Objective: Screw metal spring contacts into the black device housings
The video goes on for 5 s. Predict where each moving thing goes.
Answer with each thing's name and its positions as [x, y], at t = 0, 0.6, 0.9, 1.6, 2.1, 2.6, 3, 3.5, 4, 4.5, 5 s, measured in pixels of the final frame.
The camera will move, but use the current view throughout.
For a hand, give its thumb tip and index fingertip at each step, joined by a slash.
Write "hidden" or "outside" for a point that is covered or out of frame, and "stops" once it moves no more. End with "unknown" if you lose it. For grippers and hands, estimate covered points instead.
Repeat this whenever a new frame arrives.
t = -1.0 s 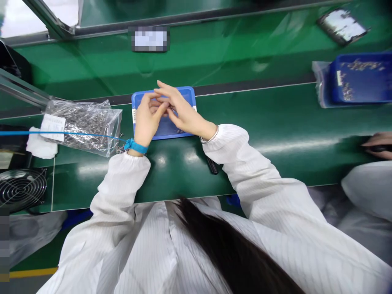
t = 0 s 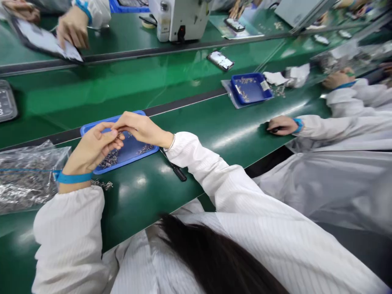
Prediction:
black-handled screwdriver: [176, 169] [176, 169] [165, 183] [147, 180] stops
left hand: [122, 131]/[120, 129] [120, 133]/[118, 131] [121, 136]/[119, 134] [118, 136]/[109, 136] [125, 143]/[122, 140] [113, 137]/[116, 134] [113, 136]/[107, 146] [114, 133]/[116, 143] [107, 134]/[96, 145] [82, 167]/[81, 160] unknown
right hand: [121, 126]/[112, 129] [152, 149]/[162, 142] [168, 190]/[170, 182] [96, 140]/[111, 133] [112, 144]/[120, 136] [116, 132]/[112, 134] [120, 138]/[117, 140] [103, 123]/[117, 132] [117, 131]/[111, 134] [128, 140]/[118, 141] [121, 152]/[114, 156]

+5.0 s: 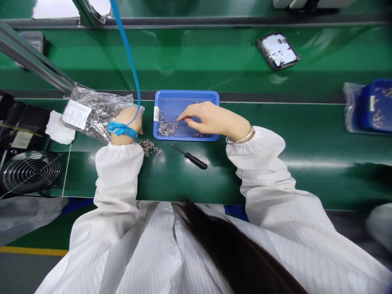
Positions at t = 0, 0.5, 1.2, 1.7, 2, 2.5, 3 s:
tangled clump of metal spring contacts: [149, 148] [149, 148] [156, 140] [142, 125] [132, 129] [143, 142] [143, 142]
right hand: [186, 121]/[177, 122] [159, 154]/[159, 146] [158, 127]/[159, 126] [149, 110]/[149, 112] [162, 147]/[164, 145] [168, 149]/[164, 151] [171, 129]/[168, 125]

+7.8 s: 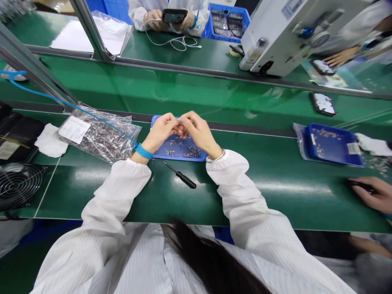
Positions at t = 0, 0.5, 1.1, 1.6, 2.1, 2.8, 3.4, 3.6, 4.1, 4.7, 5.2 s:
left hand: [179, 121]/[175, 124] [176, 121]/[173, 124] [178, 121]/[174, 123] [186, 125]/[186, 118] [188, 125]/[181, 124] [183, 124]/[178, 123] [183, 119]/[174, 120] [179, 118]/[174, 120] [180, 125]/[173, 116] [170, 129]/[174, 121] [151, 170]/[152, 164]
right hand: [181, 120]/[181, 120] [180, 125]/[181, 124] [189, 124]/[184, 123] [185, 120]/[183, 117] [187, 119]/[183, 121] [185, 115]/[184, 118] [183, 122]/[183, 120] [187, 130]/[179, 133] [184, 113]/[183, 122] [184, 134]/[183, 130] [160, 161]/[159, 165]

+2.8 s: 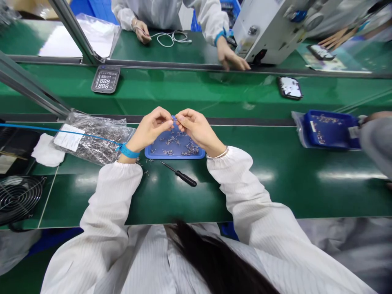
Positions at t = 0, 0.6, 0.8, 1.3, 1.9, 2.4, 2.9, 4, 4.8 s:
left hand: [176, 124]/[171, 124] [175, 119]/[167, 121] [172, 118]/[167, 120] [174, 125]/[166, 117] [165, 130]/[168, 121] [150, 172]/[150, 166] [149, 165]/[149, 156] [168, 143]/[171, 140] [169, 147]/[167, 149]
right hand: [177, 115]/[177, 118] [175, 123]/[176, 120] [181, 130]/[173, 134] [176, 113]/[177, 122] [179, 133]/[178, 130] [158, 163]/[158, 167] [177, 140]/[171, 134] [158, 167]/[150, 162] [166, 168]/[161, 164]

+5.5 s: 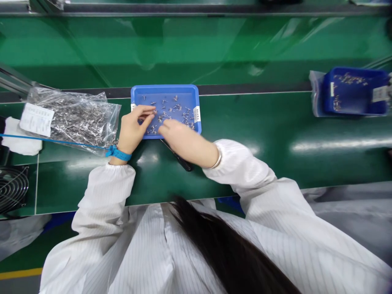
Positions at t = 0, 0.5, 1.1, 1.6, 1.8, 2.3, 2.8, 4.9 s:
left hand: [154, 117]/[155, 109] [148, 119]/[151, 118] [148, 117]/[147, 116] [145, 116]/[142, 109] [148, 116]/[147, 113] [146, 114]/[138, 106] [151, 111]/[149, 108] unknown
right hand: [168, 133]/[163, 137] [163, 114]/[162, 116] [170, 104]/[177, 103] [152, 99]/[152, 100] [154, 106]/[153, 104] [156, 102]/[155, 107] [150, 110]/[141, 104] unknown

